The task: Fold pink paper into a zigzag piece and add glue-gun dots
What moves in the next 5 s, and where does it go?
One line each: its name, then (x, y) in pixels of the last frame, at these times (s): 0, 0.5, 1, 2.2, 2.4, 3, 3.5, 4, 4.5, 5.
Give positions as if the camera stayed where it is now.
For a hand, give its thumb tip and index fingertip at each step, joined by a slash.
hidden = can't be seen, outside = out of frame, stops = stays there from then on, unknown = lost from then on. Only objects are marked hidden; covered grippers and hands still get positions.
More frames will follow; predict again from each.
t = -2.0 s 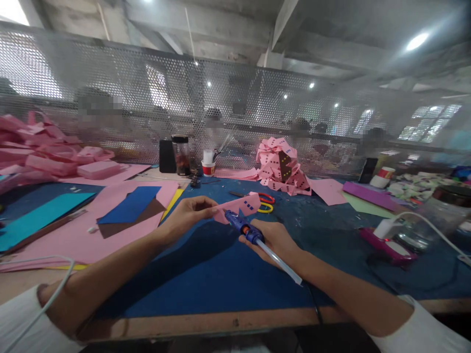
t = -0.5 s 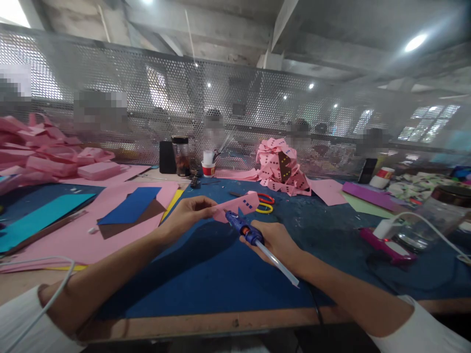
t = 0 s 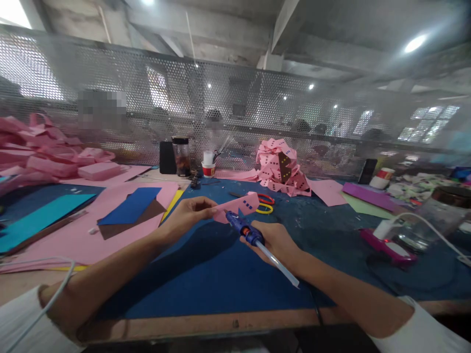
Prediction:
notched pink paper strip with blue dots: (235, 205) (235, 204) (229, 195) (203, 186) stops
blue hot glue gun: (247, 231) (251, 225) (255, 217) (253, 206) (251, 209) (249, 210) (248, 210) (246, 211) (246, 211) (249, 203)
left hand: (219, 210)/(219, 211) (218, 209)/(219, 208) (212, 202)/(211, 202) (193, 191)/(191, 192) (192, 191)/(189, 193) (195, 191)/(192, 192) stops
right hand: (245, 239)/(256, 241) (245, 235)/(259, 239) (247, 228)/(252, 234) (245, 216)/(249, 221) (246, 218)/(250, 224) (241, 220)/(248, 226) (240, 220)/(247, 226) (239, 219)/(244, 225) (240, 220)/(246, 226) (241, 214)/(246, 221)

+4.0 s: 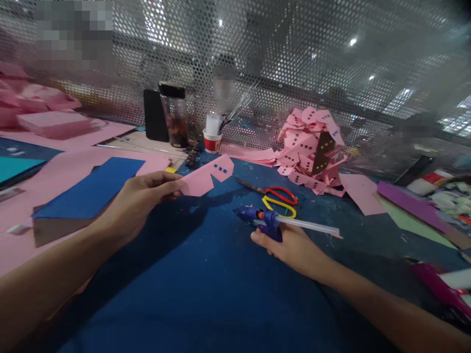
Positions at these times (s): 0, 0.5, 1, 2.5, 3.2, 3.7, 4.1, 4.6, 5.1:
notched pink paper strip with blue dots: (207, 175) (207, 174) (207, 175) (240, 213) (241, 213) (241, 213) stops
blue hot glue gun: (263, 218) (263, 218) (270, 210) (273, 230) (273, 231) (269, 235) (269, 237) (267, 240) (270, 239)
left hand: (187, 183)/(187, 182) (187, 182)/(187, 183) (187, 184)/(186, 185) (217, 219)/(218, 216) (218, 218)/(218, 215) stops
right hand: (253, 233)/(256, 233) (254, 234)/(259, 237) (258, 227)/(262, 234) (255, 253)/(257, 249) (255, 255)/(258, 251) (253, 258)/(259, 259) (253, 261)/(258, 259) (252, 265)/(260, 267) (255, 262)/(261, 263)

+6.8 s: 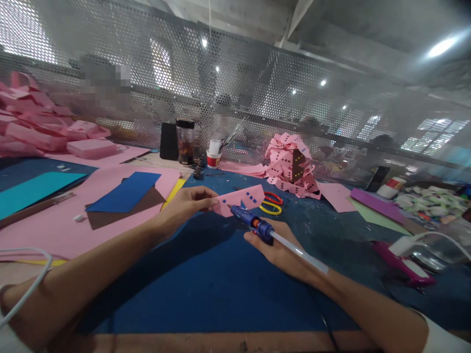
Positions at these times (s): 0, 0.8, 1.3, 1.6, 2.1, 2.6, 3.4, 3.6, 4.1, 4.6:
notched pink paper strip with blue dots: (238, 199) (239, 199) (239, 199) (239, 199) (239, 199) (239, 199) (238, 196) (237, 195) (227, 179) (213, 176)
blue hot glue gun: (256, 225) (255, 226) (254, 226) (255, 226) (254, 227) (254, 226) (262, 219) (263, 216) (268, 207) (269, 208)
left hand: (220, 201)/(220, 202) (221, 201)/(220, 201) (221, 201)/(221, 201) (220, 201)/(220, 202) (221, 201)/(221, 202) (221, 201)/(220, 201) (220, 200)/(219, 200) (220, 199)/(219, 199) (211, 188)/(207, 191) (199, 184)/(196, 185)
right hand: (250, 235)/(264, 242) (248, 236)/(265, 243) (248, 238)/(264, 243) (248, 237)/(265, 243) (248, 238)/(266, 243) (249, 237)/(267, 243) (251, 230)/(262, 242) (250, 228)/(255, 235) (257, 220)/(260, 234) (258, 219)/(262, 228)

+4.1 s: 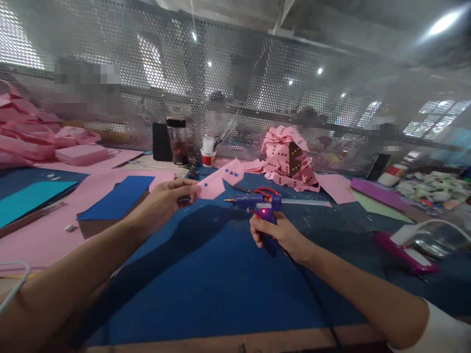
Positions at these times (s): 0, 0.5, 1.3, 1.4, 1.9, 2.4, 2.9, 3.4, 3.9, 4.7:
notched pink paper strip with blue dots: (220, 178) (207, 175) (203, 178) (203, 179) (203, 183) (204, 183) (204, 183) (204, 183) (210, 185) (227, 199)
blue hot glue gun: (263, 205) (265, 205) (259, 195) (256, 198) (255, 205) (253, 206) (252, 207) (256, 200) (258, 195) (248, 231)
left hand: (203, 189)/(200, 192) (191, 184)/(189, 186) (190, 182)/(188, 183) (190, 183)/(187, 185) (189, 187)/(186, 190) (189, 187)/(186, 190) (190, 187)/(187, 190) (190, 186)/(187, 190) (194, 188)/(194, 190) (209, 201)/(210, 202)
right hand: (251, 219)/(256, 233) (254, 217)/(259, 226) (250, 206)/(254, 212) (248, 209)/(252, 216) (247, 216)/(252, 223) (246, 216)/(251, 222) (245, 217)/(254, 225) (247, 211)/(251, 217) (247, 209)/(253, 220) (241, 243)/(258, 246)

